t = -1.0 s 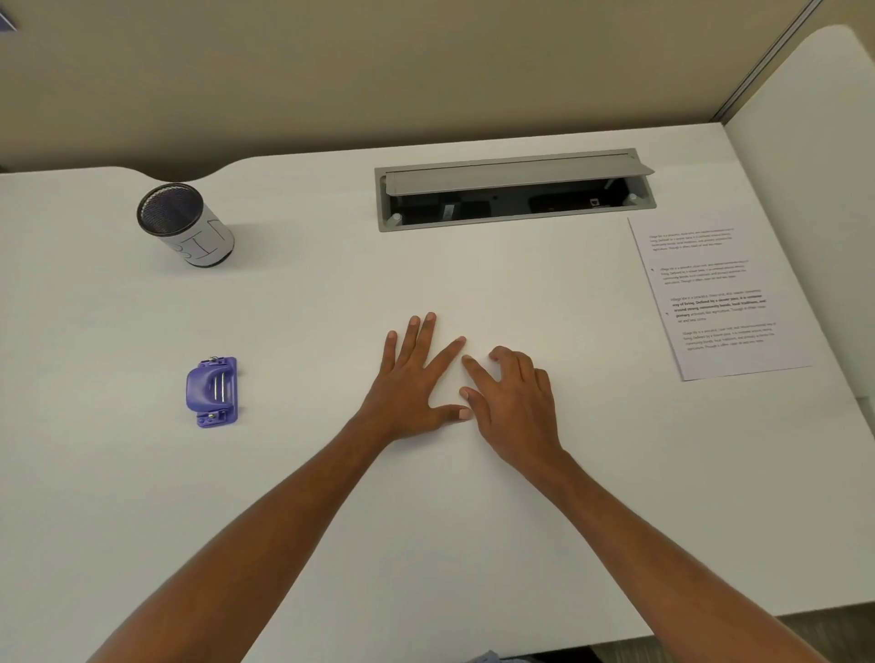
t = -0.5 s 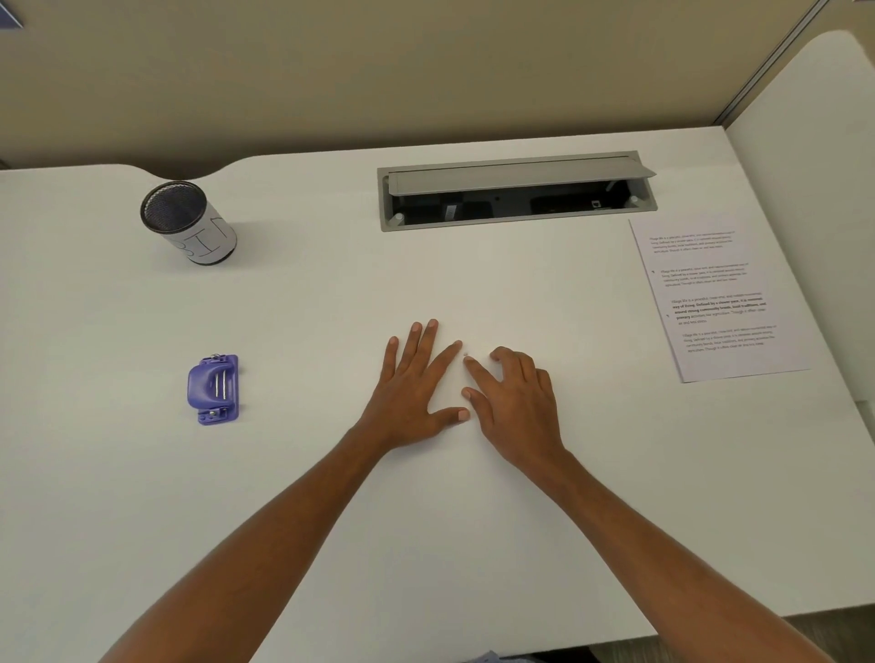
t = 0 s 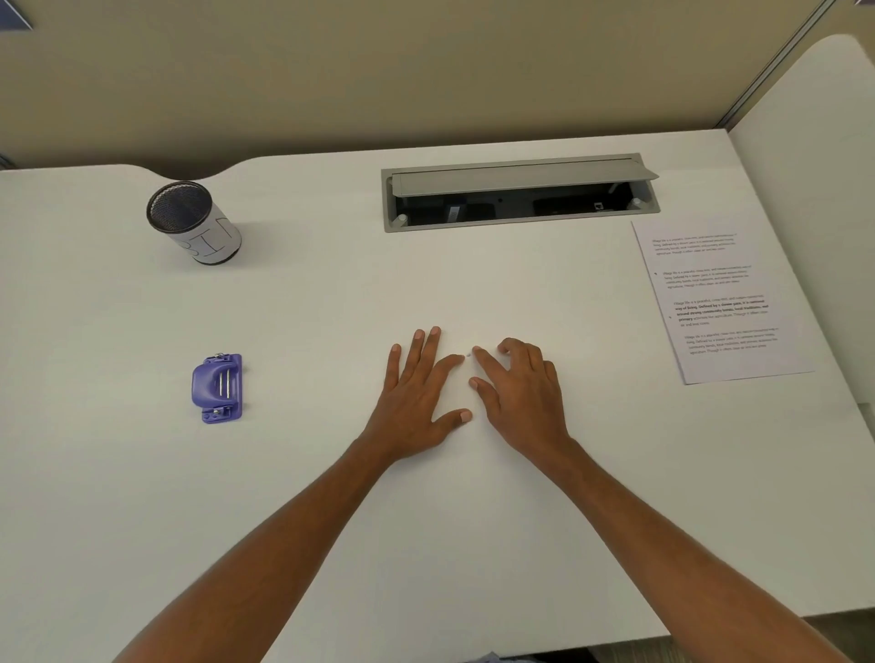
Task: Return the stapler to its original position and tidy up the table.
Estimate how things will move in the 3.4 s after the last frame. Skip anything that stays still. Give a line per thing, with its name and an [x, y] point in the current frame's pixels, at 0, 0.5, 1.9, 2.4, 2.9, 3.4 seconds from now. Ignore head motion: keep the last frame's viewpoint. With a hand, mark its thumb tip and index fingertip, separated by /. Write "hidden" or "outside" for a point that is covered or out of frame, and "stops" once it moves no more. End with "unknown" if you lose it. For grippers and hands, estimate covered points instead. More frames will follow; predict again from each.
left hand: [469, 406]/[456, 354] [465, 407]/[442, 344] [461, 403]/[438, 345] [451, 398]/[431, 340] [349, 333]/[313, 289] [313, 293]/[267, 260]
right hand: [480, 376]/[486, 350] [492, 359]/[483, 355] [499, 347]/[503, 351] [471, 334]/[471, 336] [288, 257]/[290, 258] [194, 192]/[198, 200]

